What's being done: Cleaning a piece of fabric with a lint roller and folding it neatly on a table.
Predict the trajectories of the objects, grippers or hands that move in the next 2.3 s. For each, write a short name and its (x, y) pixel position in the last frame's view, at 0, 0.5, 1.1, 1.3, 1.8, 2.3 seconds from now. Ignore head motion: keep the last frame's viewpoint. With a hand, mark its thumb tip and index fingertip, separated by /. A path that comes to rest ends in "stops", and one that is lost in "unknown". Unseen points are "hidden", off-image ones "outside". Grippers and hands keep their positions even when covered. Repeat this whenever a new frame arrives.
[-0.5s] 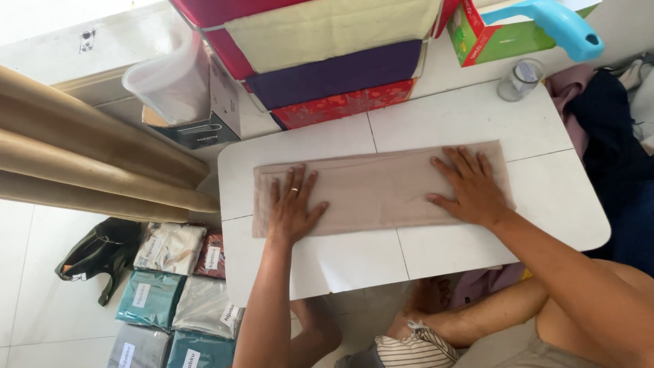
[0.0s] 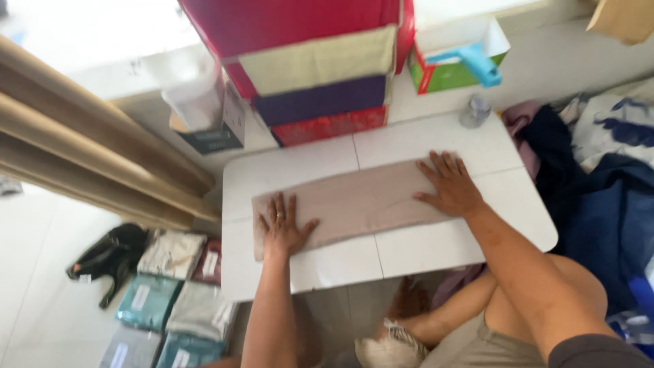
blue-handled lint roller: (466, 57) (466, 57) (473, 67) (462, 186) (448, 158) (448, 151)
left hand: (316, 221)/(292, 198) (315, 217)/(308, 196) (298, 233)/(302, 217) (301, 236)/(302, 215) (300, 240)/(300, 215) (299, 242)/(299, 218)
right hand: (416, 195)/(420, 164) (421, 129)/(430, 111) (480, 99)/(486, 66) (477, 198)/(478, 181) (461, 170)/(460, 156) (460, 170)/(462, 152)

